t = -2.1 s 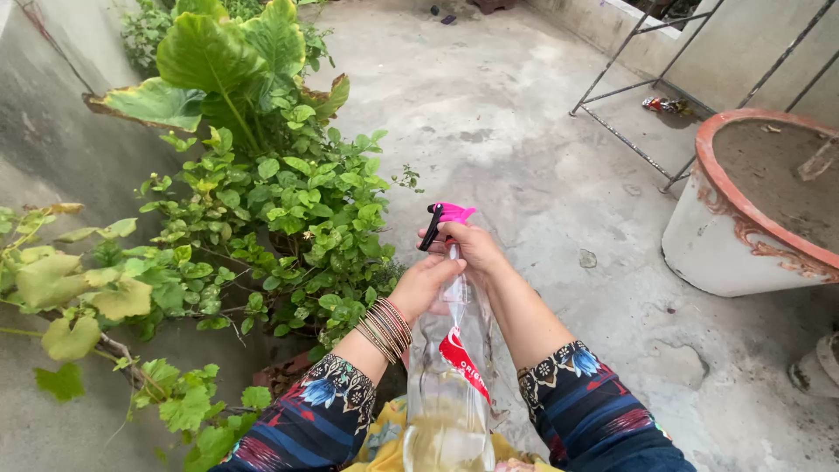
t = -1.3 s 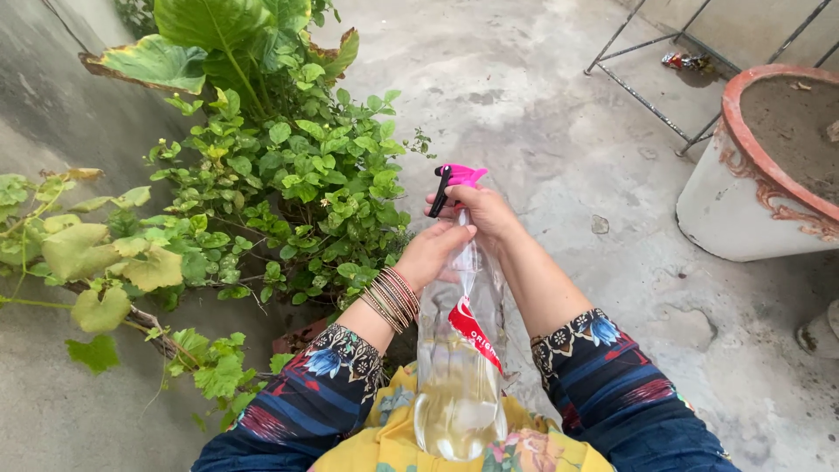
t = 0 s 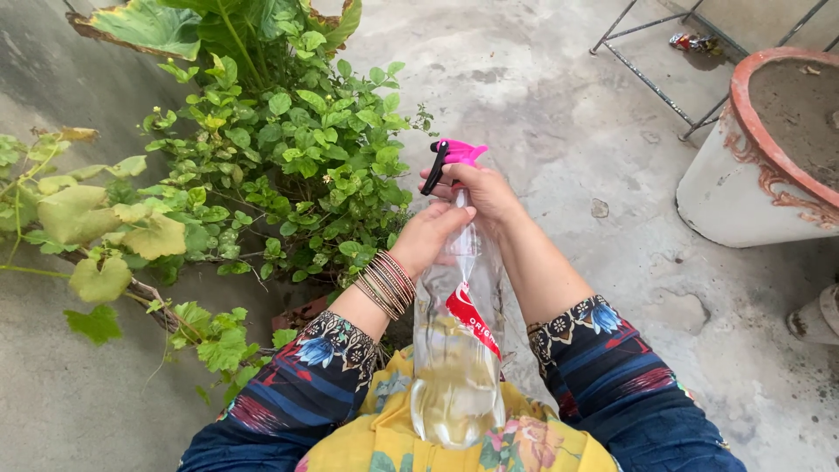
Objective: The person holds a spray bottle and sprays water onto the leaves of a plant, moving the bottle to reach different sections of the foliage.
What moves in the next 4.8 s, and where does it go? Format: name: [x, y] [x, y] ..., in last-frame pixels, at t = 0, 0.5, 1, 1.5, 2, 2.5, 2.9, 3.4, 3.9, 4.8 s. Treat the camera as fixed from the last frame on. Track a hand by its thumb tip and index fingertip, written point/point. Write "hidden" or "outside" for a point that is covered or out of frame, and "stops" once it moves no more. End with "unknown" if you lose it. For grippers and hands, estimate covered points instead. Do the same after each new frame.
clear plastic spray bottle with pink nozzle: [459, 299] [458, 292] [461, 291] [461, 291] [463, 286] [475, 281] [480, 281] [470, 289] [448, 309] [447, 332]
left hand: [467, 211]/[468, 215] [468, 206]/[472, 212] [472, 207]/[477, 212] [472, 207]/[473, 218] [475, 202]/[479, 210] [492, 197]/[496, 206] [497, 197]/[499, 209] [486, 205]/[487, 215] [462, 224]/[470, 227] [456, 241]/[459, 245]
right hand: [448, 168]/[435, 164] [450, 161]/[440, 158] [452, 164]/[441, 165] [452, 163]/[434, 159] [457, 159]/[443, 150] [474, 155]/[466, 153] [480, 154]/[466, 148] [467, 161]/[456, 160] [448, 180]/[440, 180] [442, 198]/[432, 188]

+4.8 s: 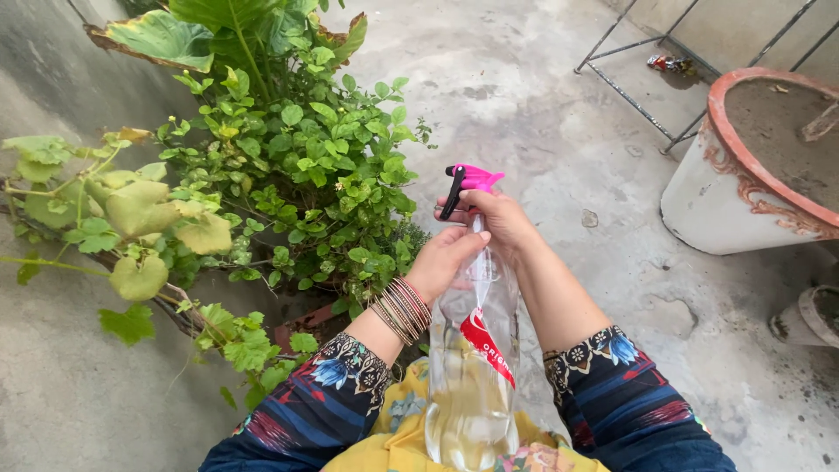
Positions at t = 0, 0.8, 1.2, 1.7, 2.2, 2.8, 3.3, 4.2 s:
clear plastic spray bottle with pink nozzle: [473, 323] [528, 368] [522, 377] [482, 381] [458, 380] [452, 375] stops
left hand: [482, 234]/[481, 240] [537, 280]/[532, 289] [533, 287]/[530, 289] [492, 290]/[492, 293] [467, 287]/[471, 287] [465, 282]/[470, 285] [464, 279]/[469, 278] [474, 282]/[477, 280]
right hand: [466, 194]/[455, 186] [518, 236]/[503, 232] [513, 242]/[499, 235] [476, 243]/[467, 235] [455, 238]/[445, 231] [450, 234]/[439, 222] [449, 229]/[440, 213] [461, 230]/[451, 218]

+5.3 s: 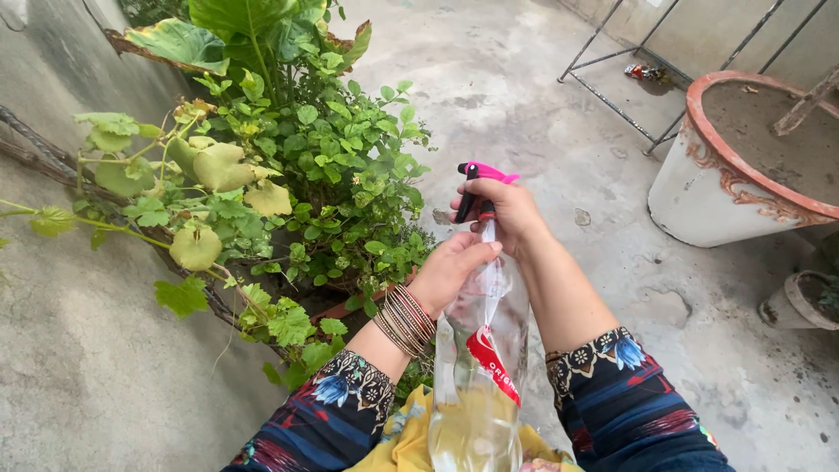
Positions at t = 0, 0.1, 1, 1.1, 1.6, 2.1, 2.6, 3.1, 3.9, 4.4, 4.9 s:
left hand: [492, 244]/[496, 246] [493, 242]/[493, 247] [488, 237]/[494, 246] [493, 243]/[497, 250] [506, 252]/[506, 255] [507, 257]/[508, 260] [503, 254]/[505, 253] [503, 253]/[505, 249] [503, 254]/[504, 252] [497, 253]/[495, 250] [484, 247]/[484, 249]
right hand: [471, 184]/[463, 188] [472, 184]/[465, 188] [480, 189]/[463, 185] [482, 191]/[464, 186] [494, 197]/[481, 200] [497, 199]/[478, 197] [496, 194]/[477, 194] [496, 192]/[482, 196] [497, 194]/[483, 200] [486, 190]/[468, 192] [463, 178]/[437, 177]

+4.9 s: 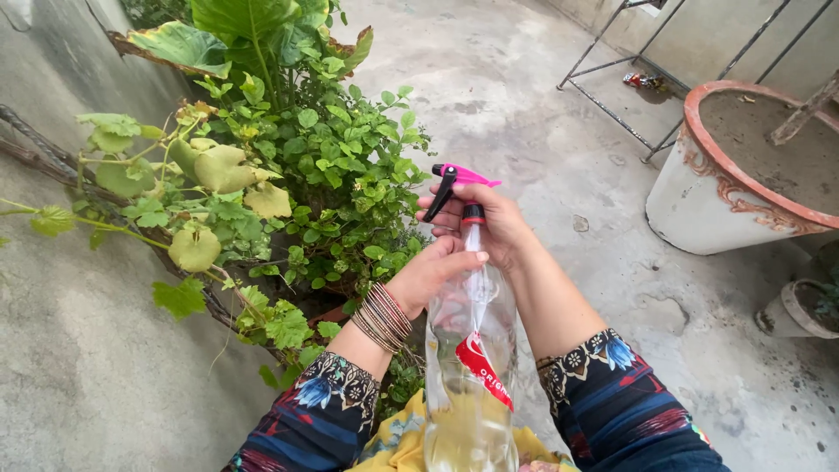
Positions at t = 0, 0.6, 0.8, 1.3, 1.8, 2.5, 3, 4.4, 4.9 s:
left hand: [480, 254]/[480, 255] [467, 241]/[472, 242] [466, 243]/[474, 242] [460, 248]/[470, 248] [459, 251]/[471, 268] [464, 253]/[479, 259] [463, 251]/[476, 258] [470, 245]/[477, 262] [484, 259]/[490, 260]
right hand: [459, 186]/[433, 184] [441, 183]/[422, 183] [436, 183]/[415, 189] [426, 184]/[408, 188] [420, 186]/[403, 188] [436, 184]/[413, 184] [437, 182]/[411, 177] [465, 185]/[448, 191] [485, 186]/[462, 189]

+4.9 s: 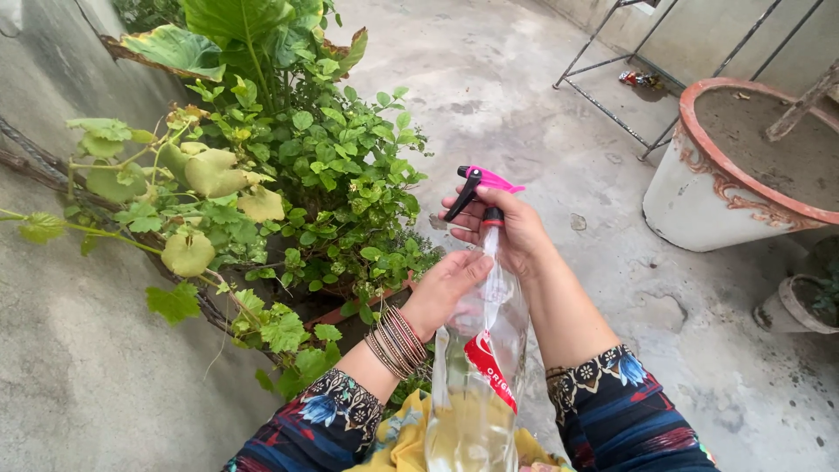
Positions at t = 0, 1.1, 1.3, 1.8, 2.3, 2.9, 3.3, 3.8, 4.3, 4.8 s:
left hand: [483, 261]/[489, 262] [503, 284]/[479, 239] [507, 288]/[477, 238] [505, 285]/[479, 240] [507, 289]/[478, 239] [510, 288]/[481, 242] [508, 288]/[484, 245] stops

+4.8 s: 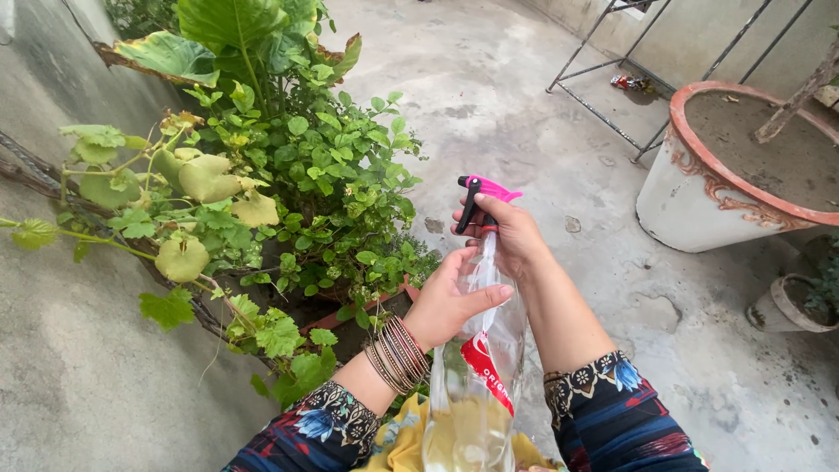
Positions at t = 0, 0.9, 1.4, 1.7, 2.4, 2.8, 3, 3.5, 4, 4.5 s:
clear plastic spray bottle with pink nozzle: [480, 333] [480, 333] [479, 334] [479, 334] [477, 334] [475, 332] [475, 333] [483, 340] [494, 351] [519, 390]
left hand: [505, 292]/[484, 248] [504, 292]/[483, 248] [504, 293]/[480, 248] [504, 294]/[482, 249] [500, 294]/[475, 250] [496, 290]/[476, 249] [494, 289]/[480, 252] [506, 297]/[482, 258] [521, 311]/[492, 266] [554, 350]/[530, 299]
right hand: [483, 195]/[467, 195] [481, 196]/[468, 205] [482, 197]/[463, 201] [482, 197]/[467, 199] [475, 198]/[458, 200] [472, 198]/[457, 203] [472, 202]/[457, 205] [485, 209]/[468, 210] [503, 218]/[484, 221] [537, 247]/[517, 250]

